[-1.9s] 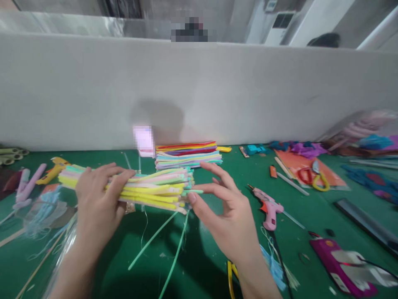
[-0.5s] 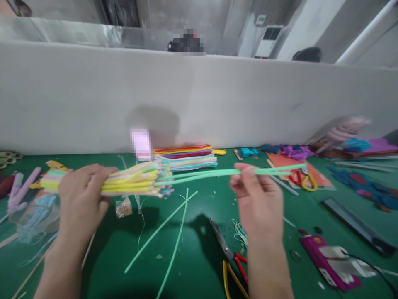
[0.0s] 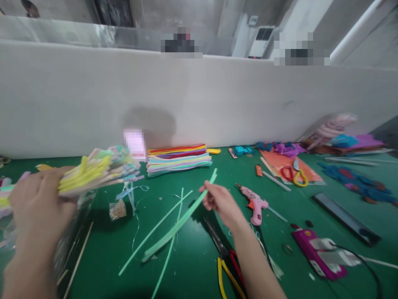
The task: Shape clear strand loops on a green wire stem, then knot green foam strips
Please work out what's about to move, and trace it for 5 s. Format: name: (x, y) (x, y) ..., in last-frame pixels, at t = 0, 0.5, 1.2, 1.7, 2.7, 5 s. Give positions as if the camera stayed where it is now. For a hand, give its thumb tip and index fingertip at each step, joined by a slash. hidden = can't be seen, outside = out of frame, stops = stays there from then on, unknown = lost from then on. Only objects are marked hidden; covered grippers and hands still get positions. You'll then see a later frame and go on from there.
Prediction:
bundle of pastel pipe cleaners: (70, 181) (114, 206) (164, 223) (187, 238) (157, 221) (198, 185)
pair of green pipe cleaners: (183, 221) (162, 232) stops
left hand: (78, 184)/(73, 170) (132, 215)/(132, 197) (157, 233)/(195, 223) (179, 259)/(212, 255) (152, 240)/(187, 222) (173, 202)/(160, 181)
right hand: (207, 182)/(202, 187) (241, 169)/(240, 219) (234, 183)/(253, 235) (245, 181)/(272, 241) (274, 220)/(270, 213) (186, 216)/(179, 201)

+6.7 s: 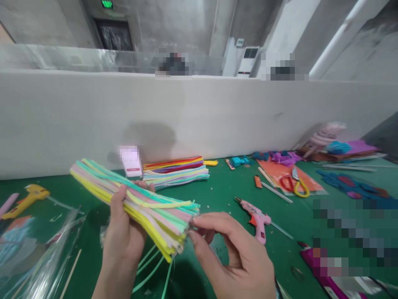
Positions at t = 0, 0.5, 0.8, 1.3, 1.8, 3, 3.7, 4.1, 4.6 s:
bundle of pastel pipe cleaners: (136, 203) (131, 203) (126, 202) (122, 201) (109, 204) (113, 201) (122, 202) (117, 202) (103, 208)
left hand: (127, 184)/(133, 182) (121, 183)/(129, 181) (116, 183)/(129, 183) (114, 183)/(126, 184) (101, 190)/(115, 187) (104, 186)/(117, 184) (107, 186)/(124, 184) (105, 186)/(123, 184) (99, 196)/(111, 188)
right hand: (195, 231)/(194, 224) (195, 229)/(192, 233) (196, 231)/(196, 240) (195, 231)/(188, 230) (191, 236)/(187, 224) (190, 240)/(194, 219) (193, 236)/(195, 227) (192, 238)/(195, 230) (194, 234)/(197, 229)

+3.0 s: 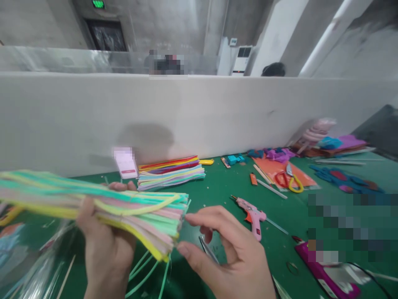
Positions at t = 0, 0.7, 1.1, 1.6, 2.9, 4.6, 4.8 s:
bundle of pastel pipe cleaners: (103, 206) (112, 206) (106, 206) (91, 214) (73, 226) hidden (27, 219)
small bunch of green pipe cleaners: hidden hidden hidden hidden (162, 234) (195, 243) (195, 282)
left hand: (92, 191)/(107, 188) (96, 190)/(115, 187) (94, 191)/(113, 187) (86, 201)/(99, 193) (73, 208)/(78, 201) unknown
right hand: (181, 242)/(183, 221) (183, 238)/(184, 228) (182, 240)/(184, 232) (184, 236)/(187, 230) (174, 238)/(172, 238) (242, 245)/(243, 245) (222, 243)/(227, 243)

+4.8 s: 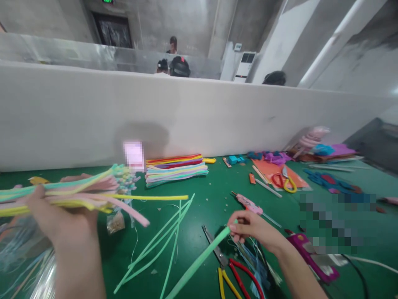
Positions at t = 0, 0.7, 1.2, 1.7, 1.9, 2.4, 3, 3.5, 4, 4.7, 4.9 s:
bundle of pastel pipe cleaners: (62, 195) (115, 186) (111, 189) (115, 188) (116, 188) (119, 188) (117, 187) (117, 188) (124, 188) stops
small bunch of green pipe cleaners: (202, 258) (164, 246) stops
left hand: (43, 186)/(49, 188) (89, 174)/(104, 175) (82, 176)/(103, 175) (87, 176)/(108, 174) (91, 175)/(110, 174) (94, 174)/(115, 172) (91, 175)/(112, 173) (93, 175)/(115, 173) stops
right hand: (226, 227)/(230, 229) (185, 267)/(186, 213) (170, 245)/(174, 212) (182, 218)/(181, 208) (183, 214)/(178, 210) (181, 210)/(175, 209) (185, 209)/(182, 208) (182, 209)/(179, 205) (186, 210)/(180, 205) (184, 210)/(182, 207) (184, 211)/(186, 203)

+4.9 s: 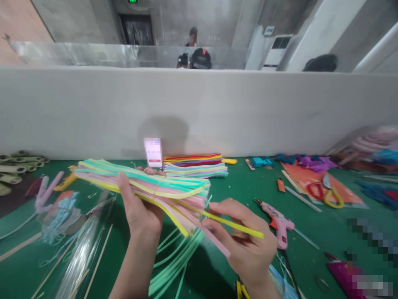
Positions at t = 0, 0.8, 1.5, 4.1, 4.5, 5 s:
bundle of pastel pipe cleaners: (145, 187) (143, 186) (144, 185) (182, 201) (181, 198) (179, 195)
left hand: (119, 171)/(139, 170) (117, 171)/(138, 170) (120, 170)/(139, 170) (179, 183)/(176, 174) (175, 173)/(180, 172) (172, 182)/(172, 173)
right hand: (206, 218)/(210, 212) (207, 219)/(210, 214) (206, 221)/(208, 213) (215, 235)/(218, 220) (219, 219)/(214, 220) (212, 220)/(206, 213)

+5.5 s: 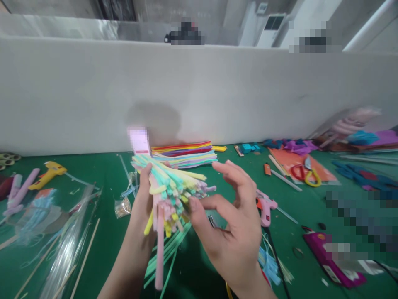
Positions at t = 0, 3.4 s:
right hand: (195, 199)/(194, 212) (203, 177)/(204, 176)

